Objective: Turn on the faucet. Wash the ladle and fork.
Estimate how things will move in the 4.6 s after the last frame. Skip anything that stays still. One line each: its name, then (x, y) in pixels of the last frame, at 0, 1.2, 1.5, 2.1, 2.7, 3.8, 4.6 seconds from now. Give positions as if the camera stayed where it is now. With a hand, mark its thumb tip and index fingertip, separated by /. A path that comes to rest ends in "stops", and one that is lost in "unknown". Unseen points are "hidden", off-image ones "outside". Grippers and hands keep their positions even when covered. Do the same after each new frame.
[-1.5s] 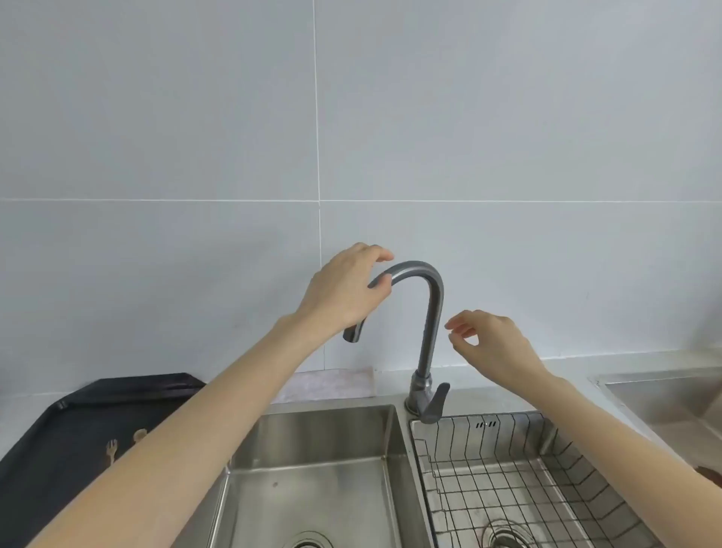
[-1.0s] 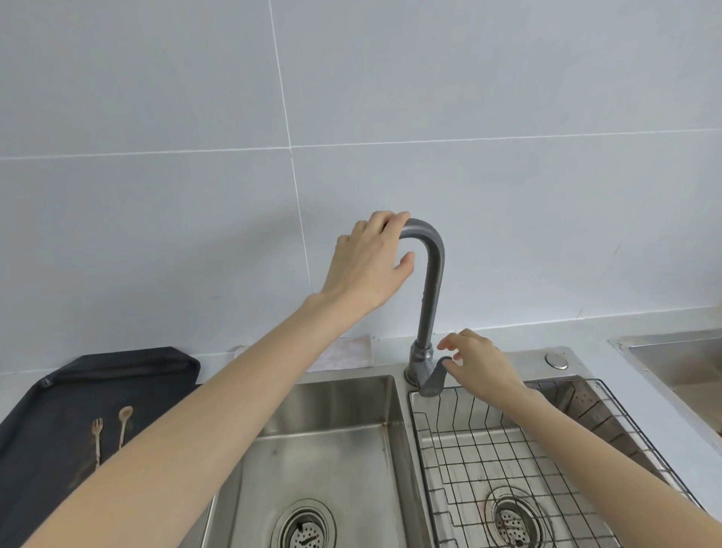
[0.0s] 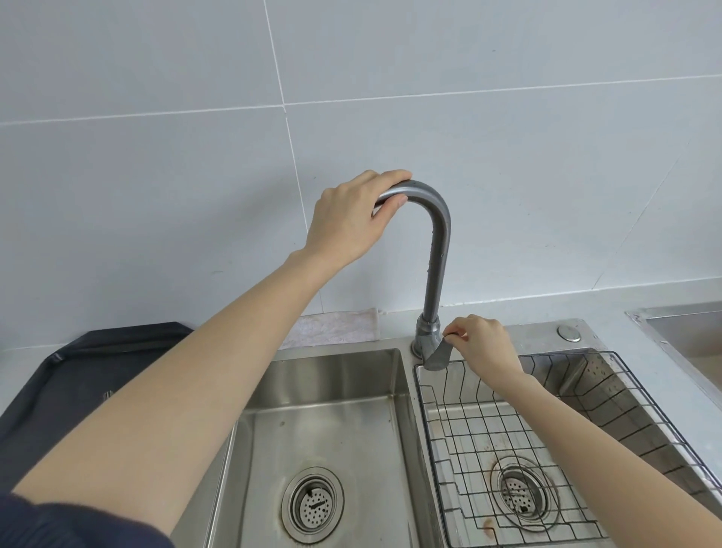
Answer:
twisted metal bar spoon with fork end: (98, 448) (98, 448) (98, 448) (98, 448) (98, 448) (106, 461) (221, 429)
left hand: (398, 190)/(404, 171) (377, 219)/(393, 173) (314, 276)/(312, 219) (203, 410)/(193, 351) (86, 480)/(87, 461) (115, 487)/(113, 501) (220, 450)/(231, 451)
right hand: (451, 333)/(445, 334) (447, 357)/(442, 328) (408, 383)/(410, 333) (281, 447)/(290, 386) (150, 491)/(162, 473) (107, 516)/(119, 522) (241, 447)/(243, 449)

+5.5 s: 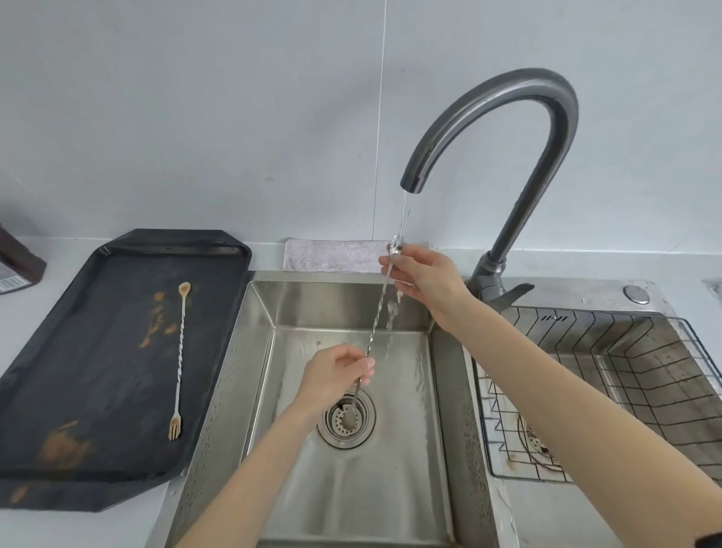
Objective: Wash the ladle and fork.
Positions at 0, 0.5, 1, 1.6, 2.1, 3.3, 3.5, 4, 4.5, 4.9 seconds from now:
twisted metal bar spoon with fork end: (376, 322) (386, 315) (380, 310) (386, 330) (380, 298) (373, 323) (378, 329) (387, 308) (402, 298) (388, 300)
left hand: (374, 357)/(372, 363) (383, 343)/(393, 346) (371, 343)/(387, 349) (385, 328)/(399, 320) (382, 279)/(398, 284) (386, 286)/(405, 292) (388, 290)/(409, 291) (407, 264)/(413, 269) (402, 252)/(428, 259) (405, 248)/(416, 255)
right hand: (390, 254)/(388, 252) (399, 230)/(390, 236) (390, 229)/(376, 232) (416, 267)/(419, 247) (403, 338)/(382, 341) (393, 245)/(395, 234) (396, 235)/(398, 225) (404, 236)/(396, 228) (396, 236)/(394, 220) (398, 230)/(396, 222)

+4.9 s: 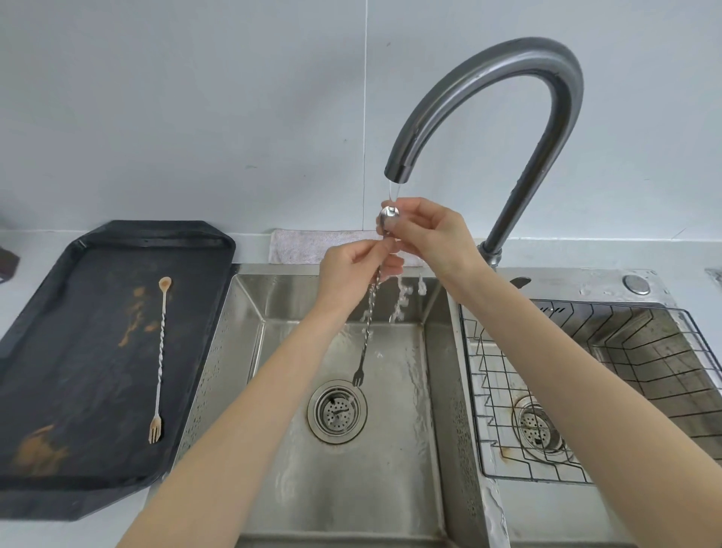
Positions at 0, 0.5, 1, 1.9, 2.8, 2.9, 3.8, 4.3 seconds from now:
twisted metal bar spoon with fork end: (373, 298) (388, 291) (381, 298) (342, 379) (347, 423) (348, 419) (341, 399) (341, 399)
left hand: (393, 241)/(405, 249) (397, 265)/(407, 259) (389, 277)/(399, 271) (322, 365)/(330, 366) (324, 391)/(329, 386) (323, 391)/(327, 383) (229, 368)/(237, 355) (165, 378)/(146, 380)
right hand: (385, 223)/(382, 213) (389, 205)/(382, 206) (387, 220)/(396, 220) (405, 359)/(398, 359) (403, 387)/(395, 388) (399, 388)/(393, 385) (282, 391)/(280, 372) (186, 371)/(183, 363)

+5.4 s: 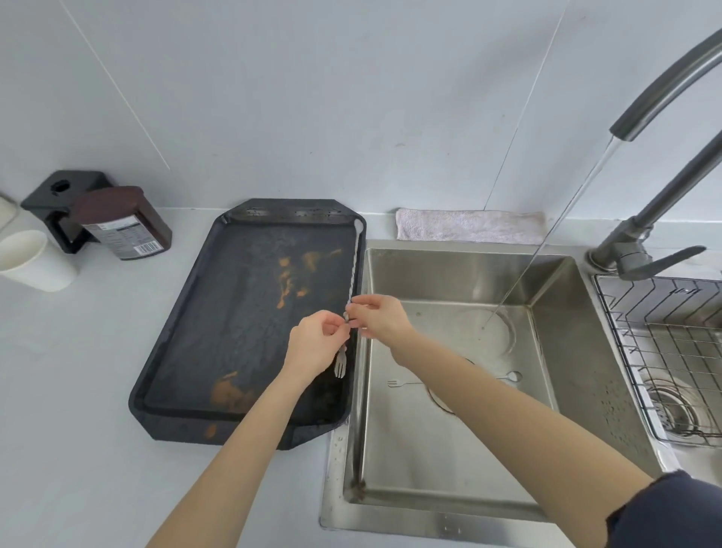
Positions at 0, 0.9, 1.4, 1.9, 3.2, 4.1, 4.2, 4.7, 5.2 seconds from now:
twisted metal bar spoon with fork end: (350, 299) (513, 287) (521, 273) (531, 270) (552, 266) (569, 255) (572, 251) (567, 242) (569, 230)
left hand: (349, 322)/(348, 322) (482, 323)/(487, 326) (494, 313)/(503, 315) (496, 313)/(513, 318) (569, 220)/(569, 227) (601, 193)/(603, 191) (605, 186)/(606, 190) (582, 192)/(584, 191) (577, 189)/(584, 189)
right hand: (351, 307)/(352, 302) (541, 237)/(548, 233) (551, 210)/(562, 212) (579, 183)/(560, 193) (536, 313)/(519, 318) (537, 303)/(524, 304) (533, 297)/(521, 295) (528, 273)/(527, 281) (531, 234)/(519, 246)

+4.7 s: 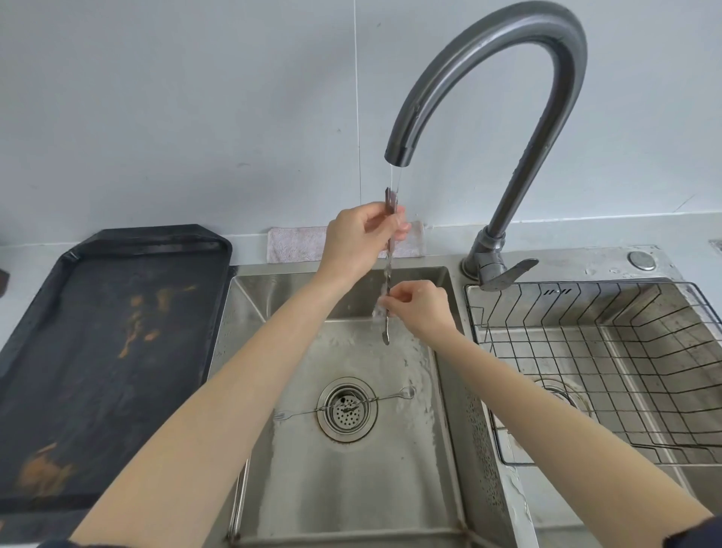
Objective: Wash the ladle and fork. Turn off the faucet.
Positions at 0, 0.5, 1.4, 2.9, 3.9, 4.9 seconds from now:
twisted metal bar spoon with fork end: (388, 270) (384, 259) (346, 360) (345, 435) stops
left hand: (397, 215)/(405, 211) (392, 212)/(405, 210) (286, 343)/(286, 344) (289, 436)/(290, 439) (366, 350)/(353, 317) outside/(549, 4)
right hand: (381, 296)/(382, 304) (373, 257)/(368, 268) (407, 372)/(401, 373) (410, 420)/(404, 421) (442, 366)/(434, 341) (527, 252)/(518, 258)

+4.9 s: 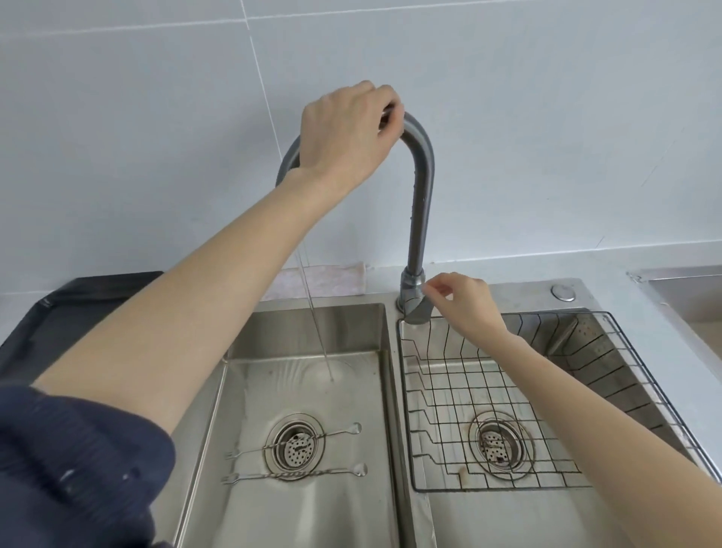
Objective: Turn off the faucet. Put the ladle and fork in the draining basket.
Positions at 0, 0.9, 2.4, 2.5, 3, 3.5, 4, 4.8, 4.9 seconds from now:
twisted metal bar spoon with fork end: (294, 442) (294, 442) (294, 442) (294, 442) (294, 442) (295, 442) (296, 432) (295, 376) (301, 367)
twisted metal bar spoon with fork end: (294, 475) (294, 475) (294, 475) (294, 475) (294, 475) (293, 471) (288, 456) (269, 410) (270, 405)
left hand: (392, 98)/(388, 101) (394, 127)/(391, 96) (266, 394)/(273, 375) (266, 408)/(271, 398) (277, 463)/(281, 450) (277, 470)/(282, 465) (273, 444)/(280, 444) (253, 409)/(259, 407) (253, 407)/(260, 403)
right hand: (428, 287)/(424, 293) (419, 281)/(415, 286) (325, 416)/(320, 396) (328, 423)/(322, 409) (329, 434)/(321, 425) (328, 434)/(319, 427) (343, 429)/(325, 415) (351, 373)/(342, 365) (357, 370)/(350, 362)

